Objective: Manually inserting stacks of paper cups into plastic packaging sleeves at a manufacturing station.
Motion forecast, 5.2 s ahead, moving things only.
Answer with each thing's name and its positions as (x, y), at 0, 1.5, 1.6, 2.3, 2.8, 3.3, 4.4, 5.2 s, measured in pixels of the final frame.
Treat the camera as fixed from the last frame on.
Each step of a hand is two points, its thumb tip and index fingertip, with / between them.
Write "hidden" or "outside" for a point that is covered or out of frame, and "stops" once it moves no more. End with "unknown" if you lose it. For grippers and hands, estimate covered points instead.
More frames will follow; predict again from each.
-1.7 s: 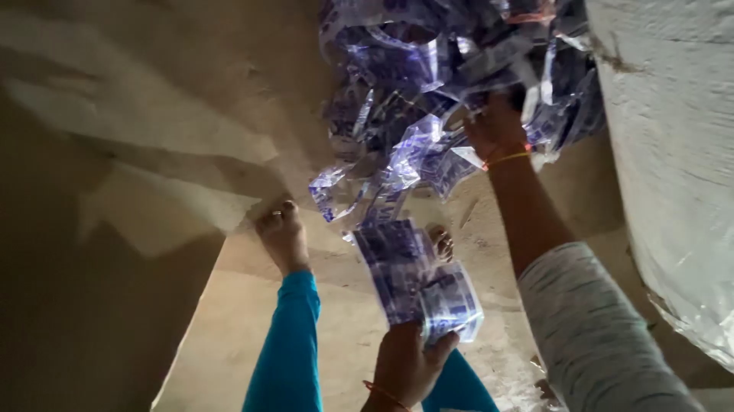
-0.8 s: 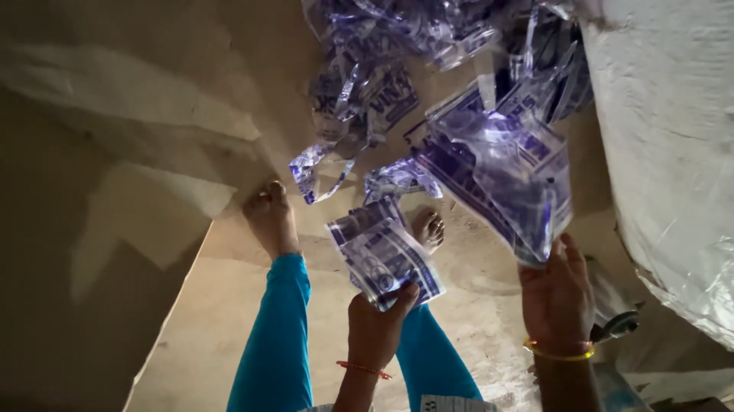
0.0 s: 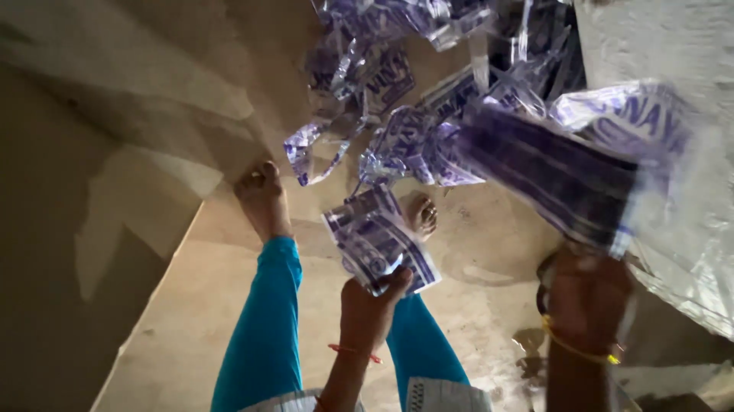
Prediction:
bundle of purple printed plastic sleeves: (381, 244) (391, 255) (390, 254) (398, 261) (398, 249) (387, 240) outside hidden
purple printed plastic sleeve: (556, 177) (401, 224) (399, 222) hidden hidden hidden hidden hidden
left hand: (409, 275)/(403, 280) (433, 290)/(425, 279) (427, 285)/(421, 276) (432, 292)/(425, 290) (432, 283)/(422, 278) (425, 271)/(416, 268) unknown
right hand: (608, 249)/(620, 212) (441, 267)/(435, 238) (440, 255)/(437, 232) (438, 107)/(444, 98) (437, 100)/(482, 94) (507, 134)/(513, 136) outside unknown

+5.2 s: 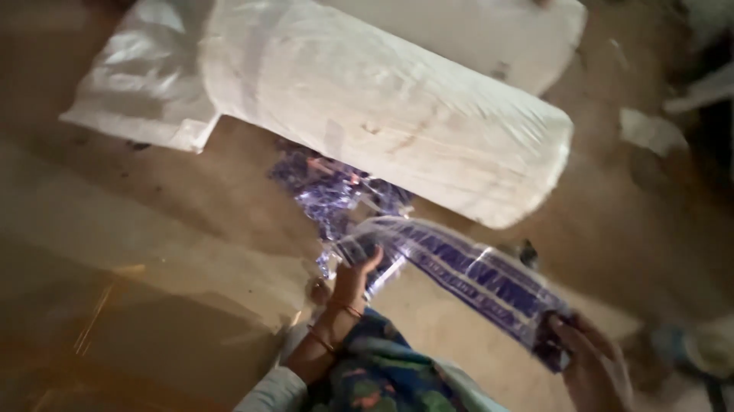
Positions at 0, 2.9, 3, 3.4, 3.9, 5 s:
bundle of purple printed plastic sleeves: (453, 272) outside outside outside outside outside
right hand: (562, 328)/(551, 315) outside outside outside outside outside

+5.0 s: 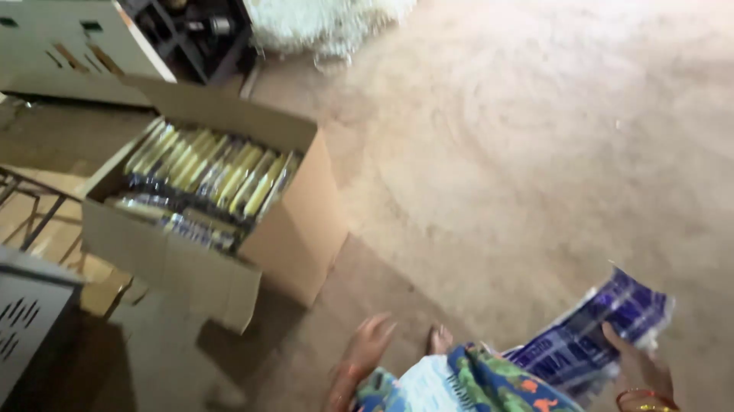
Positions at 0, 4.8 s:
bundle of purple printed plastic sleeves: (585, 341) outside
left hand: (392, 328)/(387, 315) outside
right hand: (607, 323)/(615, 342) outside

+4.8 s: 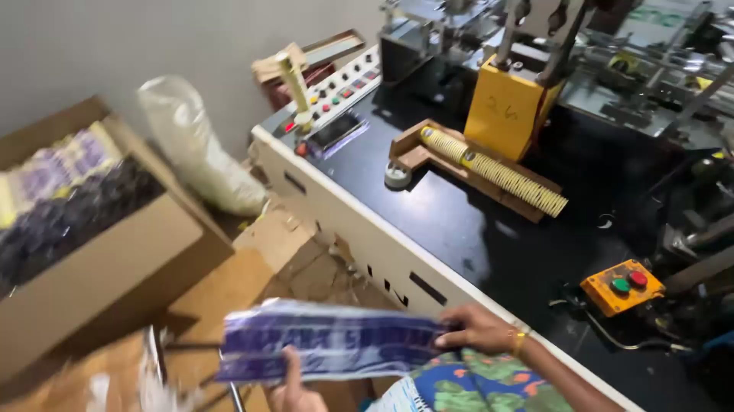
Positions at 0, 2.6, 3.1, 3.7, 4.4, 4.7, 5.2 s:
bundle of purple printed plastic sleeves: (333, 346) (448, 201) (412, 202) (429, 204) (430, 178) (412, 141) (412, 132)
curved stack of yellow paper cups: hidden outside (508, 180) (457, 168) stops
left hand: (297, 363)/(298, 332) (466, 226)/(491, 224) (427, 239)/(455, 250) (391, 212)/(402, 198) (402, 197)/(407, 191) (431, 184)/(439, 174) (458, 182)/(449, 187)
right hand: (440, 347)/(438, 342) outside (468, 189)/(494, 192) (492, 254)/(521, 254) (511, 239)/(516, 237) (478, 192)/(484, 195) (481, 186)/(485, 185)

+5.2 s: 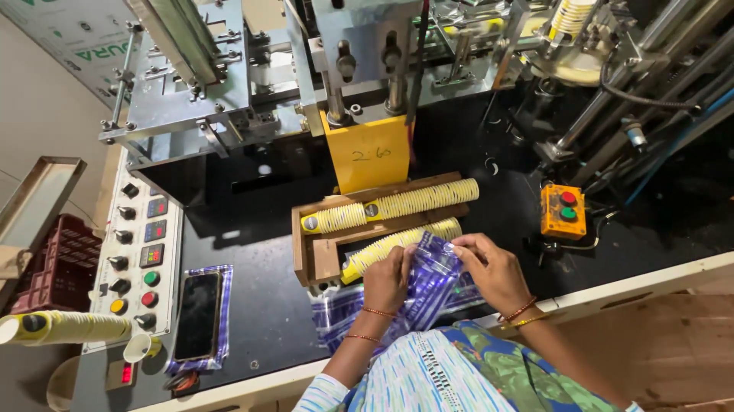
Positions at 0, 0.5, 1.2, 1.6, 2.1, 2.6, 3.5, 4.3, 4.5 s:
bundle of purple printed plastic sleeves: (401, 298) (405, 292) (424, 289) stops
clear plastic sleeve with purple lettering: hidden hidden (423, 299) (425, 355) (419, 318) (474, 265) (424, 290) (400, 300) (390, 298)
left hand: (410, 253)/(403, 262) (409, 242)/(410, 257) (426, 289)/(408, 313) (433, 332)/(417, 347) (418, 284)/(406, 297) (355, 309)/(358, 307) (440, 315)/(423, 317) (369, 265)/(369, 264) (364, 258)/(361, 264)
right hand: (458, 250)/(455, 244) (446, 282)/(443, 247) (449, 276)/(440, 271) (474, 271)/(472, 260) (423, 294)/(410, 276) (605, 236)/(602, 228) (431, 292)/(433, 284) (422, 342)/(436, 338) (417, 296)/(420, 282)

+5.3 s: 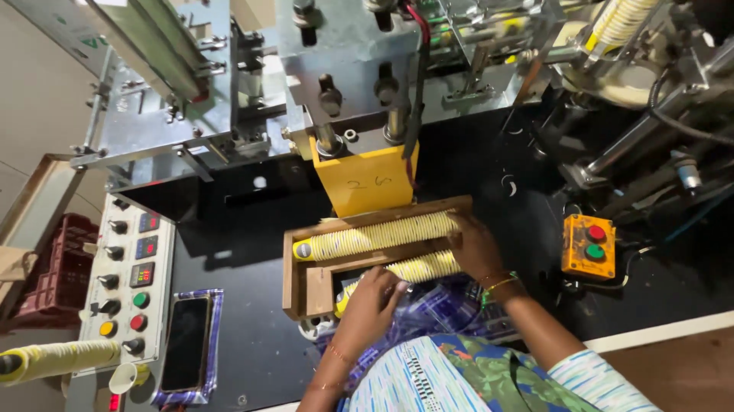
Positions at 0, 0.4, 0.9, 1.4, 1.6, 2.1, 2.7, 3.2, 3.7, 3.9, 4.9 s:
clear plastic sleeve with purple lettering: (396, 320) (406, 315) (401, 300) (410, 317) (411, 316) (396, 308) (353, 291) (381, 305) (384, 346) (341, 278) (318, 252)
long stack of yellow paper cups: (373, 237) (368, 238) (362, 239) (363, 240) (363, 241) (362, 238) (376, 245) (433, 303) (416, 357) (428, 347) (417, 356)
short stack of yellow paper cups: hidden hidden (448, 224) (442, 227) (447, 226) (470, 221) stops
left hand: (401, 285)/(395, 289) (421, 271)/(421, 262) (376, 266)/(376, 254) (420, 289)/(425, 271) (424, 268)/(428, 257) (383, 254)/(386, 256) (316, 265)/(315, 265) (370, 260)/(374, 255) (368, 249)/(364, 222) (300, 190)/(297, 184) (246, 160)/(278, 164)
right hand: (450, 233)/(448, 212) (434, 238)/(444, 209) (455, 241)/(451, 207) (434, 240)/(429, 215) (443, 239)/(438, 212) (422, 279)/(423, 272) (423, 237)/(427, 237) (408, 251)/(393, 210) (420, 339)/(377, 235) (428, 324)/(394, 230) (418, 344)/(383, 235)

